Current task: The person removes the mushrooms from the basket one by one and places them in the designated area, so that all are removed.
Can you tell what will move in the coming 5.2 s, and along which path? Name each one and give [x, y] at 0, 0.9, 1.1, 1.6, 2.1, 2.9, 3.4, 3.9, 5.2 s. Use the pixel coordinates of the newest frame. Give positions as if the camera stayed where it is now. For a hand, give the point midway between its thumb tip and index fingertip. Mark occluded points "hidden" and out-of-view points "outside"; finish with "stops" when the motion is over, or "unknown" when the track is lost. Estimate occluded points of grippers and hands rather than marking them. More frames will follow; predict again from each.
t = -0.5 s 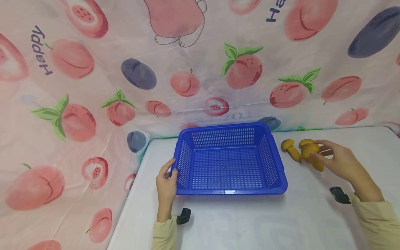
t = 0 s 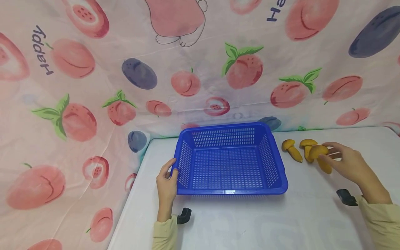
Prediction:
yellow-brown toy mushroom: [321, 158] [326, 157] [327, 157] [329, 155] [329, 153] [329, 150] stops
right hand: [320, 151] [327, 151] [328, 150] [331, 150] [332, 148] [334, 144] [334, 141] stops

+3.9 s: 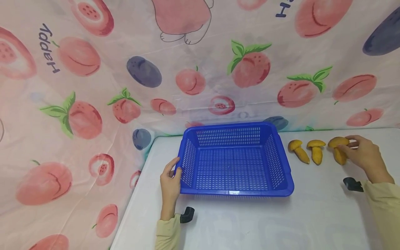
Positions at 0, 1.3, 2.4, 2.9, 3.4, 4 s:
right hand: [345, 143] [342, 143] [345, 146] [338, 147] [332, 148] [329, 150]

